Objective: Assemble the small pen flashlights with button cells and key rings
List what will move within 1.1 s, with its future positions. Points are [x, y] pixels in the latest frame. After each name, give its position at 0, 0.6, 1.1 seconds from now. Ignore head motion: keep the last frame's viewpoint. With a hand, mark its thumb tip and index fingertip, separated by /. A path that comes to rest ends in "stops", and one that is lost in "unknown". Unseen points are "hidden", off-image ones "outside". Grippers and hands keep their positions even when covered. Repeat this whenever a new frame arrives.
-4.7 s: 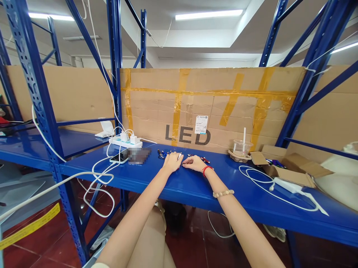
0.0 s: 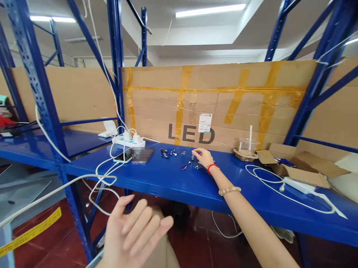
left hand: [136, 195]/[122, 233] [146, 191]/[129, 216] [147, 190]/[132, 220]

